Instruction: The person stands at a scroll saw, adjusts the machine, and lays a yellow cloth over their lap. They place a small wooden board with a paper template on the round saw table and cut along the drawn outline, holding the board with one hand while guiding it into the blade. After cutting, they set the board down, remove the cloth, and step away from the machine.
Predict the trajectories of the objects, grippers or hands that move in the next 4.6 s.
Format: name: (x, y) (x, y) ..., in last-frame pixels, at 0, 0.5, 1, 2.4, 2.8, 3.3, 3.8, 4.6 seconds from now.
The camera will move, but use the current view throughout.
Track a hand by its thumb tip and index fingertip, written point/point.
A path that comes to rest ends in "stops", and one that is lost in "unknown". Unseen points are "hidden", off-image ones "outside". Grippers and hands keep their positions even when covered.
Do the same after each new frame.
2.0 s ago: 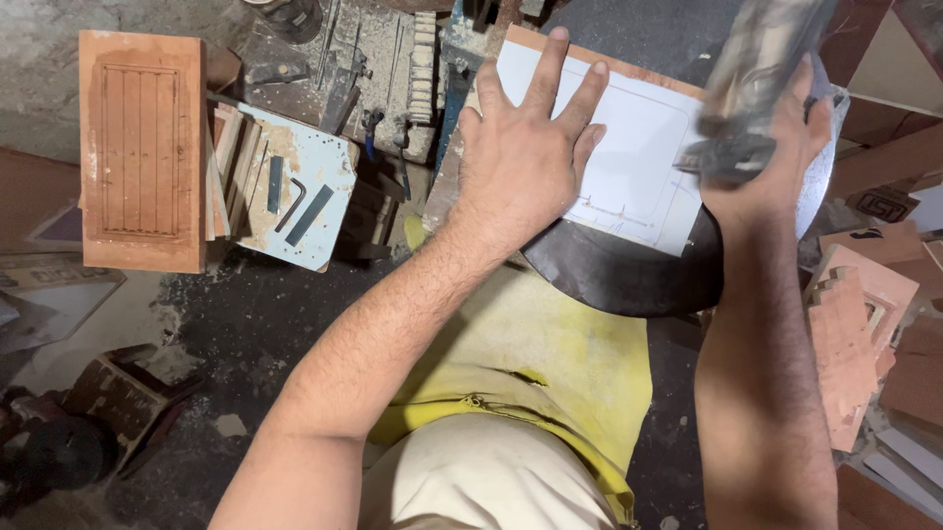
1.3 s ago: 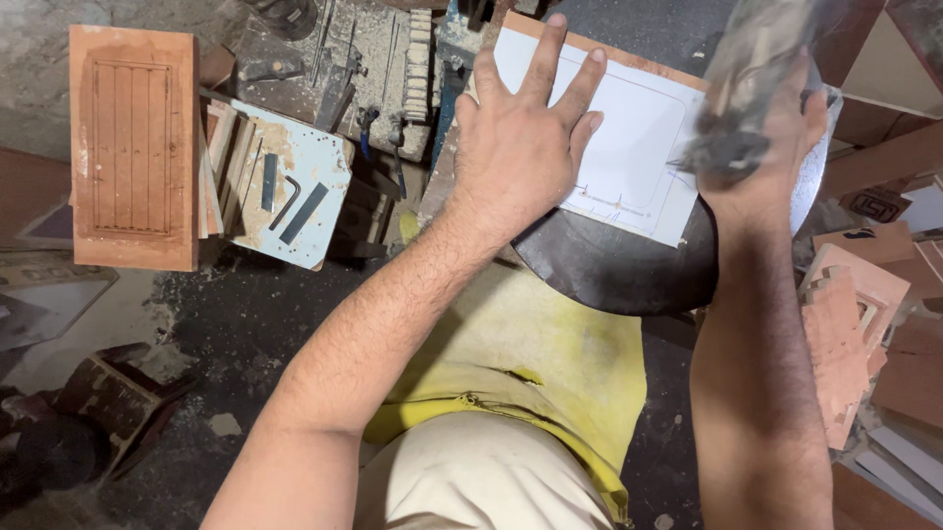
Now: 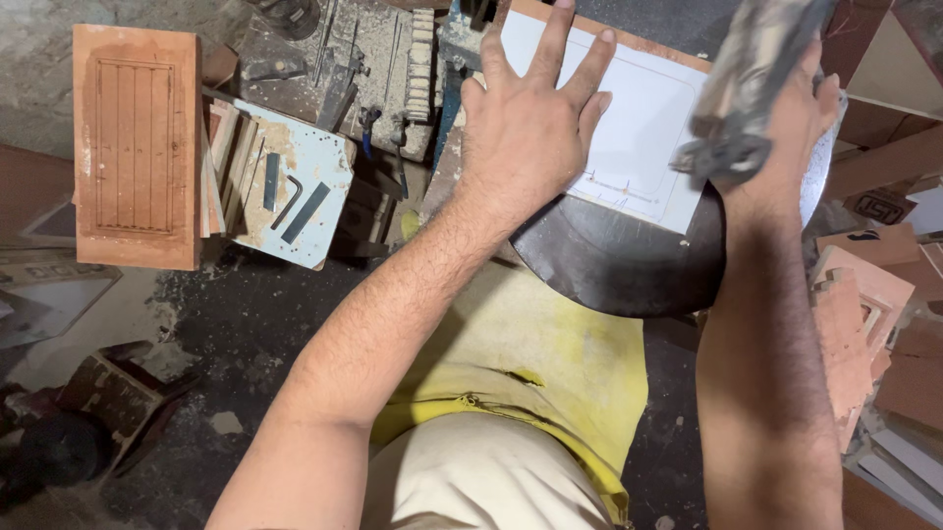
wooden board with white paper template: (598, 115) (601, 112) (603, 109) (601, 105) (600, 106) (598, 107) (594, 112) (582, 132)
left hand: (598, 99)/(603, 35) (601, 95)/(604, 32) (601, 94)/(603, 29) (641, 110)/(675, 63) (640, 108)/(673, 58) (638, 108)/(671, 55) (625, 117)/(651, 57) (604, 131)/(621, 67)
right hand: (805, 63)/(815, 41) (810, 57)/(818, 29) (811, 53)/(816, 21) (698, 187)/(702, 150) (681, 199)/(681, 185) (684, 196)/(688, 170) (696, 196)/(707, 150) (700, 181)/(699, 139)

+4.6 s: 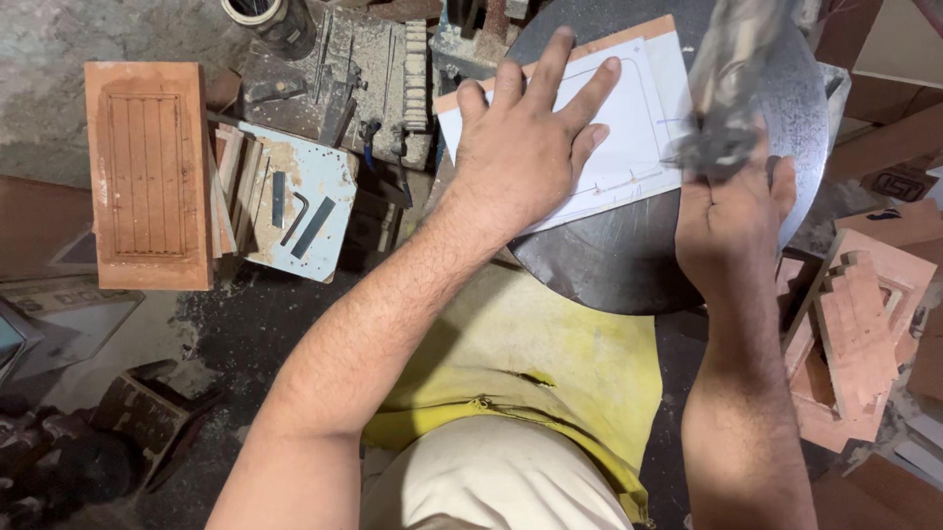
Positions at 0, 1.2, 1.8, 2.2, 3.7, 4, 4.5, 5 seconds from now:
wooden board with white paper template: (575, 132) (574, 179) (578, 192) (583, 193) (589, 190) stops
left hand: (596, 131)/(609, 66) (575, 182)/(570, 107) (574, 201)/(558, 128) (531, 227)/(479, 140) (528, 233)/(504, 175) (533, 223)/(510, 162) (540, 237)/(511, 173) (542, 235)/(511, 169)
right hand: (697, 173)/(694, 131) (705, 153)/(721, 100) (695, 146)/(718, 91) (696, 142)/(753, 93) (708, 118)/(714, 67) (711, 115)/(719, 65) (716, 118)/(727, 77) (705, 109)/(707, 78)

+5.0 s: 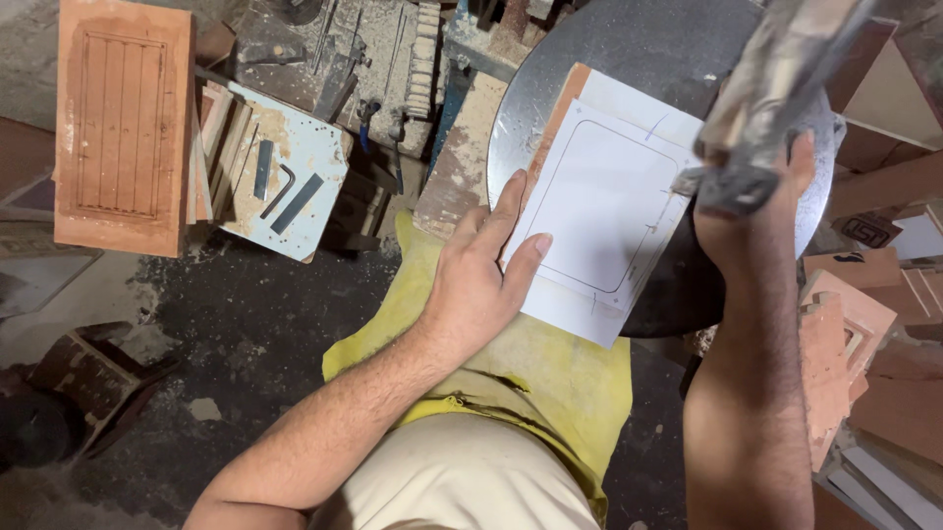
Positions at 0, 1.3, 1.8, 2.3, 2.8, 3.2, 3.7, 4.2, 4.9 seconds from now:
wooden board with white paper template: (597, 205) (606, 156) (622, 125) (626, 121) (610, 124) (604, 138) (588, 162) (595, 188) (593, 184)
left hand: (540, 244)/(516, 172) (536, 168)/(535, 97) (575, 93)/(568, 39) (577, 74)/(552, 39) (561, 95)/(563, 43) (541, 125)/(535, 80) (520, 167)/(498, 118) (530, 208)/(497, 150) (691, 212)/(693, 170)
right hand: (714, 138)/(719, 107) (729, 174)/(756, 115) (730, 196)/(720, 170) (726, 198)/(726, 163) (784, 213)/(779, 194) (769, 218)/(750, 169) (829, 166)/(842, 155) (908, 52)/(893, 42) (704, 350)/(725, 289)

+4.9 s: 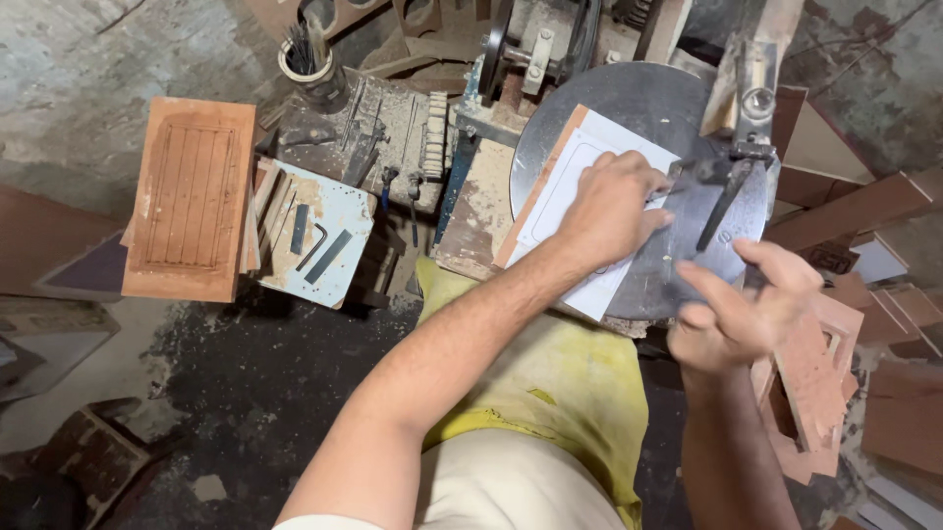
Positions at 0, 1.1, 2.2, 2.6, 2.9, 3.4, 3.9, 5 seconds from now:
wooden board with white paper template: (589, 211) (591, 210) (632, 256) (658, 338) (718, 358) (729, 241) stops
yellow cloth: (530, 377) (530, 377) (530, 377) (530, 377) (530, 377) (530, 377) (509, 394) (541, 334)
left hand: (670, 221)/(666, 190) (542, 221)/(513, 184) (543, 322)/(534, 304) (571, 386)/(564, 362) (598, 411)/(602, 359) (458, 381)/(452, 348) (381, 453)/(387, 418) (392, 266)/(388, 264)
right hand: (695, 292)/(702, 253) outside/(877, 119) (642, 356)/(647, 311) (633, 419)/(656, 376) (698, 438)/(708, 394) (734, 356)/(722, 333) (592, 529)/(595, 514) (732, 413)/(724, 395)

